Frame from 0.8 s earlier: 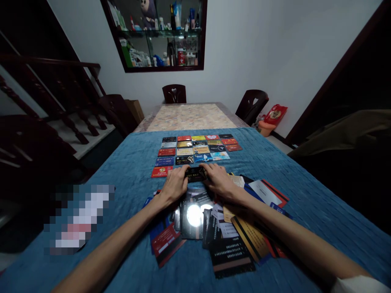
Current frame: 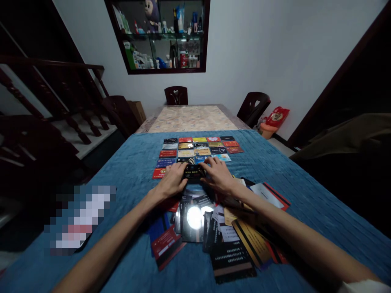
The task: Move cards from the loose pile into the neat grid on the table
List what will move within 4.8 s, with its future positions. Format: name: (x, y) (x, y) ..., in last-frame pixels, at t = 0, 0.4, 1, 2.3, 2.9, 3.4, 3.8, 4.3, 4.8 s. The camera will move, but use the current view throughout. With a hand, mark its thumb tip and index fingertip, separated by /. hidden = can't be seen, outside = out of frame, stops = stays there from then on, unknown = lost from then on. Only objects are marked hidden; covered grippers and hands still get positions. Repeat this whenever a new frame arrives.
black card with gold lettering: (194, 172) (188, 161) stops
red card with black stripe: (172, 207) (172, 207) (172, 207) (172, 207) (172, 207) (172, 207) (165, 202) stops
left hand: (186, 179)/(189, 166) (180, 167)/(183, 157) (178, 166)/(180, 160) (179, 166)/(183, 164) (175, 172)/(179, 172) (165, 189)/(171, 188) (160, 198)/(167, 195) (163, 206)/(169, 198) (162, 203)/(167, 199)
right hand: (202, 178)/(199, 165) (195, 167)/(193, 156) (192, 166)/(191, 160) (193, 165)/(191, 164) (192, 166)/(191, 164) (182, 189)/(181, 183) (171, 212)/(172, 198) (170, 210)/(174, 200) (171, 204)/(176, 201)

